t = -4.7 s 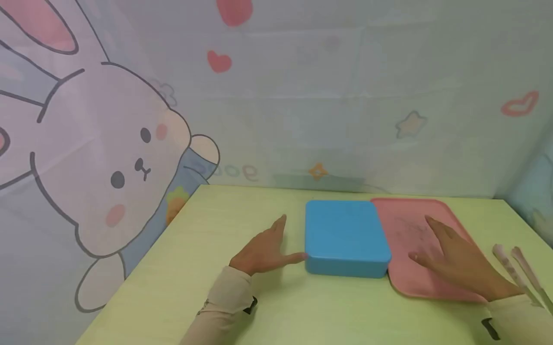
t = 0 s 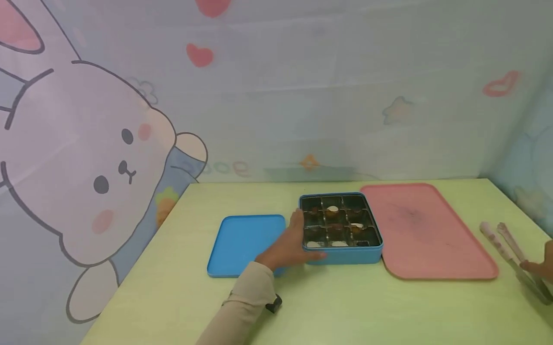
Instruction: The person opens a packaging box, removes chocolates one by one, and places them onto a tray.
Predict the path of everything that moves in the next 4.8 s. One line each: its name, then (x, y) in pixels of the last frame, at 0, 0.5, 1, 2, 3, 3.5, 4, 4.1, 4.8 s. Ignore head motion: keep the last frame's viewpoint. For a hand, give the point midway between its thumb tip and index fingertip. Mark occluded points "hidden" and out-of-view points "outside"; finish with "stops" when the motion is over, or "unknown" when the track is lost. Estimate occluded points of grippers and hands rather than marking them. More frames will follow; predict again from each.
pink-tipped tongs: (515, 253) hidden hidden (342, 227) (336, 231) (349, 207) (416, 188) (419, 191) (404, 205)
round white chocolate: (313, 244) (313, 244) (313, 244) (313, 244) (312, 244) (317, 217) (381, 189) (385, 194) (375, 205)

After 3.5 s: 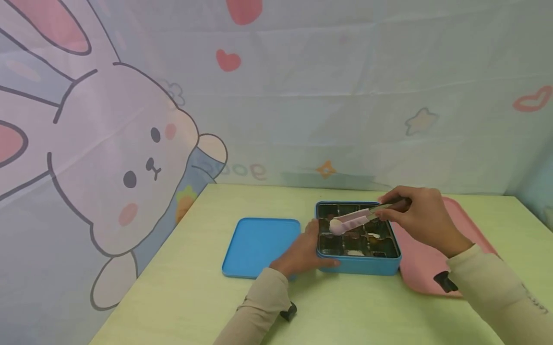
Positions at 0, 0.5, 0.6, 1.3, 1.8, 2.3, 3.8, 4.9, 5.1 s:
pink-tipped tongs: (367, 215) (438, 200) (441, 204) (424, 217) (430, 201) (367, 206) (340, 213) (340, 217) (328, 224)
round white chocolate: (334, 223) (400, 200) (405, 204) (393, 216) (399, 217) stops
right hand: (371, 209) (439, 195) (440, 198) (424, 211) (430, 198) (372, 201) (339, 201) (339, 194) (323, 196)

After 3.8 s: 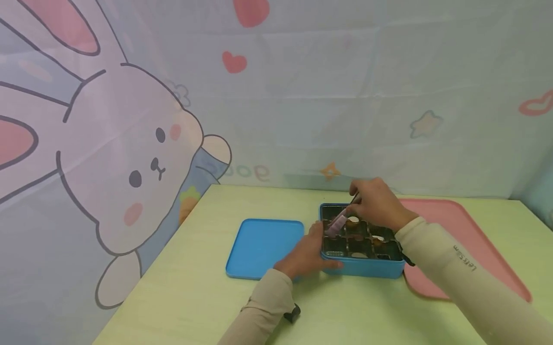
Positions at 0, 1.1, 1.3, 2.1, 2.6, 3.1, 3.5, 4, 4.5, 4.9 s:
pink-tipped tongs: (344, 216) (343, 219) (331, 226) (335, 217) (346, 218) (365, 200) (423, 185) (458, 213) (459, 215) (430, 193)
dark rectangular chocolate: hidden hidden hidden hidden hidden (339, 219) (387, 196) (426, 218) (427, 220) (429, 223)
right hand: (343, 203) (342, 196) (326, 198) (326, 198) (341, 204) (368, 190) (427, 180) (457, 204) (462, 205) (432, 185)

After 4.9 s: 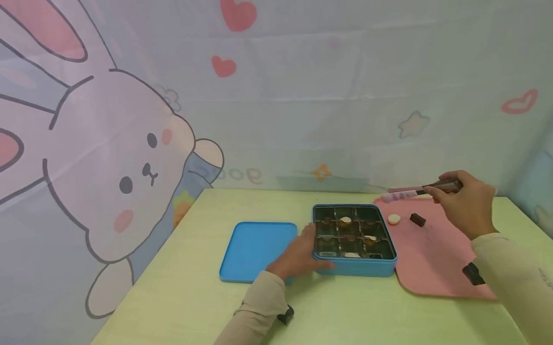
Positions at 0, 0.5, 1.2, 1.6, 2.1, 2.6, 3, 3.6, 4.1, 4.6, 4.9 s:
pink-tipped tongs: (418, 192) (341, 202) (326, 211) (332, 208) (387, 179) (473, 216) (471, 210) (389, 227) (367, 242) (409, 208) (432, 224)
brown rectangular chocolate: (327, 222) (327, 222) (326, 221) (325, 221) (367, 194) (452, 224) stops
oval white chocolate: (352, 255) (352, 255) (352, 255) (352, 255) (352, 255) (352, 255) (352, 255) (352, 255) (350, 257) (374, 218) (399, 230)
right hand: (420, 184) (341, 189) (326, 198) (329, 196) (388, 172) (471, 204) (472, 198) (393, 214) (365, 228) (413, 202) (431, 214)

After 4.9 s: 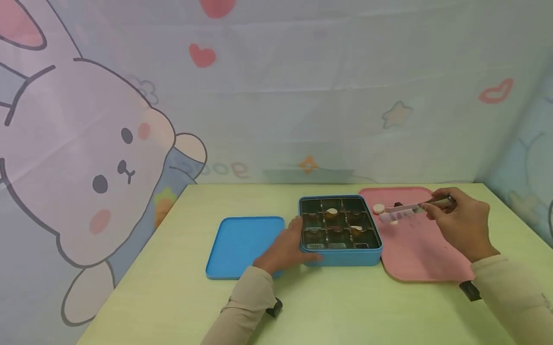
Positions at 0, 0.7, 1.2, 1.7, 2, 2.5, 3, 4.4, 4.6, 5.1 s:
pink-tipped tongs: (415, 209) (415, 211) (364, 200) (353, 209) (352, 211) (352, 213) (390, 186) (449, 220) (446, 219) (418, 191)
oval white chocolate: (385, 217) (388, 228) stops
brown rectangular chocolate: (334, 230) (334, 230) (334, 230) (334, 230) (335, 229) (334, 228) (359, 197) (413, 227) stops
right hand: (414, 199) (416, 200) (368, 188) (351, 197) (350, 199) (350, 202) (395, 178) (450, 210) (447, 209) (419, 182)

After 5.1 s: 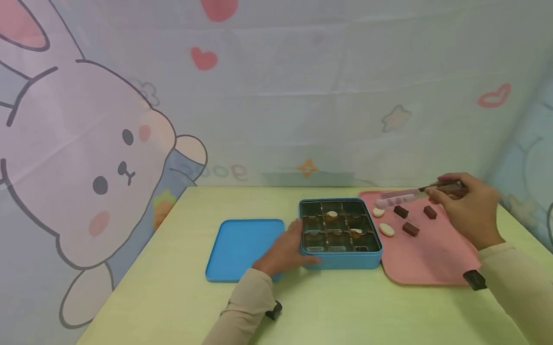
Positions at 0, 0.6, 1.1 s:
pink-tipped tongs: (416, 194) (343, 197) (344, 201)
right hand: (418, 185) (340, 187) (340, 190)

